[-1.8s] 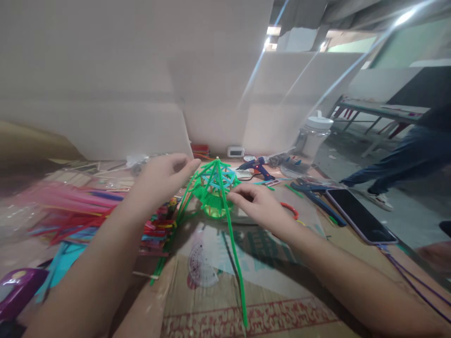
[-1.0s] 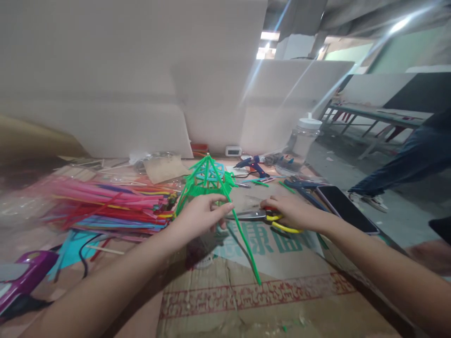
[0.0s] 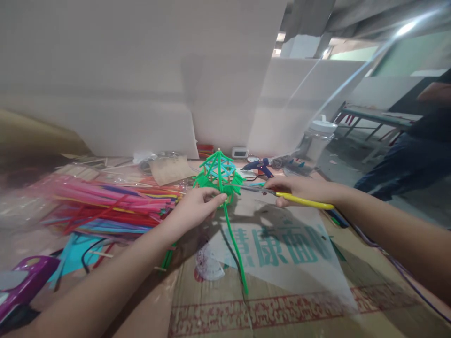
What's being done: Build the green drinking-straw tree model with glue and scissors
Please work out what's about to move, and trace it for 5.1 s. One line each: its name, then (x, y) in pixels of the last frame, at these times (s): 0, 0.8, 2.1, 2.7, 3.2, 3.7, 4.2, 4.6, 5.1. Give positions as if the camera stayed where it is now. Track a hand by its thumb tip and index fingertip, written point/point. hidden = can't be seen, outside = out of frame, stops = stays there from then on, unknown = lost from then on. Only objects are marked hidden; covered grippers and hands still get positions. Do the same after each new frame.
green tree model: (219, 175) (219, 175) (219, 175) (222, 179) (219, 183) stops
long green pipe cleaner: (229, 225) (227, 228) (244, 267) (249, 266) stops
red and yellow scissors: (279, 194) (263, 189) (290, 225) (309, 218) stops
left hand: (229, 196)/(221, 208) (229, 198)/(218, 212) (232, 202)/(218, 215) (216, 151)/(213, 149) (222, 161)/(218, 154) (223, 159)/(219, 155) (222, 159)/(219, 157) (221, 155)/(217, 152) (200, 139)/(205, 143)
right hand: (274, 205)/(265, 195) (259, 202)/(254, 194) (295, 232)/(276, 217) (249, 165)/(248, 170) (225, 180)/(230, 192) (234, 172)/(234, 171) (232, 176)/(231, 182) stops

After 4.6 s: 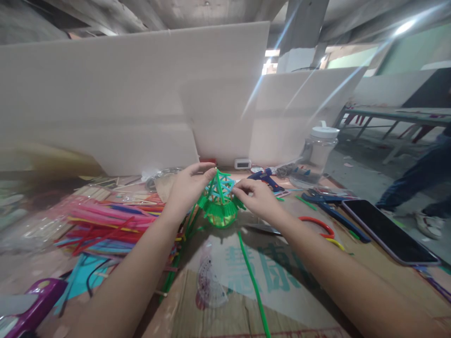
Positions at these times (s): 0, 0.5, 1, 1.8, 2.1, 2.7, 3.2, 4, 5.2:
green tree model: (220, 200) (218, 199) (219, 198) (224, 201) (228, 201) stops
long green pipe cleaner: (255, 285) (255, 285) (255, 285) (255, 285) (255, 285) (255, 285) (274, 317) (256, 295) (247, 277)
left hand: (217, 170)/(215, 167) (196, 156)/(202, 159) (176, 153)/(178, 163) (208, 184)/(210, 183) (207, 172)/(206, 176) (221, 175)/(223, 175) (209, 168)/(210, 175) (216, 175)/(214, 179) (221, 179)/(221, 174)
right hand: (232, 190)/(231, 196) (232, 190)/(230, 197) (244, 178)/(241, 185) (238, 194)/(237, 196) (240, 197)/(246, 204) (246, 182)/(250, 190) (244, 263)/(246, 259) (242, 240)/(244, 237) (264, 177)/(265, 176)

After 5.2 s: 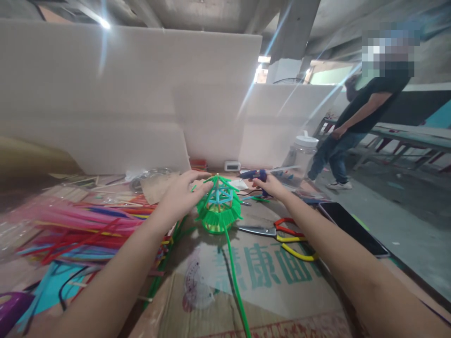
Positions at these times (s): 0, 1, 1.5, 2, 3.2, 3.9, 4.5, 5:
blue hot glue gun: (255, 176) (260, 185) (256, 186) (256, 186) (257, 185) (257, 188) (254, 189) (262, 195)
right hand: (252, 180)/(254, 179) (245, 197)/(249, 193) (242, 195)/(239, 187) (242, 195)/(241, 185) (242, 194)/(241, 185) (243, 196)/(248, 193) (244, 197)/(250, 194) (251, 207)/(254, 203)

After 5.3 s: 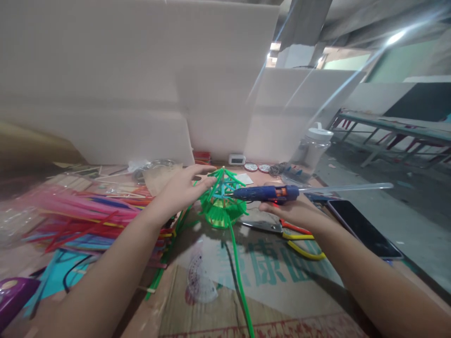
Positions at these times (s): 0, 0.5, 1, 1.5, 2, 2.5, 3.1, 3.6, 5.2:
blue hot glue gun: (266, 193) (266, 194) (265, 200) (265, 200) (266, 202) (267, 201) (266, 201) (269, 200) (272, 212)
right hand: (254, 206)/(251, 200) (251, 207)/(252, 197) (254, 212)/(270, 209) (254, 212)/(268, 209) (254, 214)/(268, 209) (256, 212)/(268, 211) (257, 213)/(268, 210) (259, 210)/(269, 209) (261, 224)/(273, 217)

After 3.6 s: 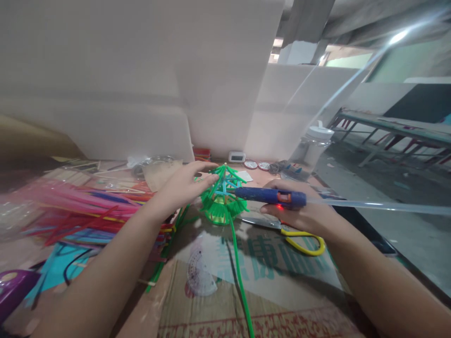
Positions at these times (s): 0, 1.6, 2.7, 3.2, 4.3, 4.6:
long green pipe cleaner: (239, 275) (239, 275) (239, 275) (242, 287) (246, 238) (244, 235)
blue hot glue gun: (271, 196) (273, 208) (254, 172) stops
left hand: (218, 176)/(220, 168) (219, 178)/(222, 170) (219, 180)/(220, 167) (216, 178)/(217, 167) (213, 163)/(215, 163) (218, 163)/(219, 161)
right hand: (259, 206)/(269, 205) (262, 220)/(273, 213) (257, 178)/(262, 173) (230, 247)/(229, 241) (231, 203)/(233, 212) (229, 195)/(229, 204)

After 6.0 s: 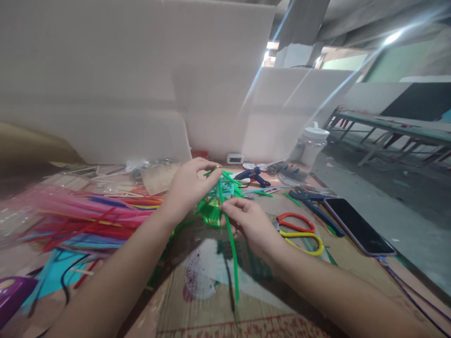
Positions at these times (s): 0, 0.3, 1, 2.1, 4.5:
long green pipe cleaner: (232, 238) (224, 241) (224, 231) (233, 222) (218, 224)
left hand: (221, 170)/(221, 170) (221, 171)/(221, 170) (216, 164)/(218, 166) (218, 172)/(219, 171) (167, 157)/(157, 131)
right hand: (220, 202)/(222, 211) (216, 203)/(218, 213) (223, 205)/(223, 214) (220, 181)/(224, 193) (251, 172)/(250, 177)

